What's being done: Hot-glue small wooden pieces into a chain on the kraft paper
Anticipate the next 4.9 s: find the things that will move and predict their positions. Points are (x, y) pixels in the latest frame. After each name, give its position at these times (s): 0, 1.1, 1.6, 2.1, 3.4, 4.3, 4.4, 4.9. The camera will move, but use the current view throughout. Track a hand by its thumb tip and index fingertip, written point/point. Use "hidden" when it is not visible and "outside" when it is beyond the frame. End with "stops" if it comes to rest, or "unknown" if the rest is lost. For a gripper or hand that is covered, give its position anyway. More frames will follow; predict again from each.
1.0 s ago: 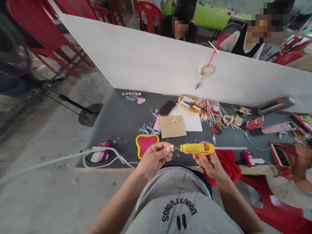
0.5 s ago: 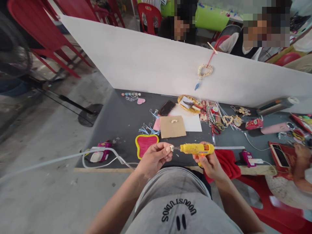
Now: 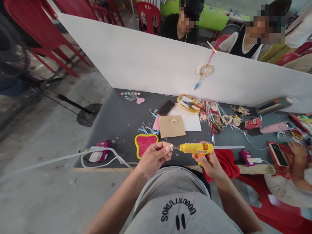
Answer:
small cluster of wooden pieces: (171, 148) (171, 142) (172, 145) (174, 147) (176, 150) stops
left hand: (171, 148)/(171, 149) (171, 142)/(170, 146) (171, 145)/(170, 149) (175, 147)/(175, 149) (176, 149)/(175, 152) (177, 152)/(176, 155) stops
right hand: (200, 155)/(198, 146) (200, 126)/(202, 124) (192, 138)/(193, 136) (184, 150)/(181, 151) (181, 151)/(178, 153) (177, 155)/(175, 151) (177, 155)/(176, 152) (176, 158)/(175, 148)

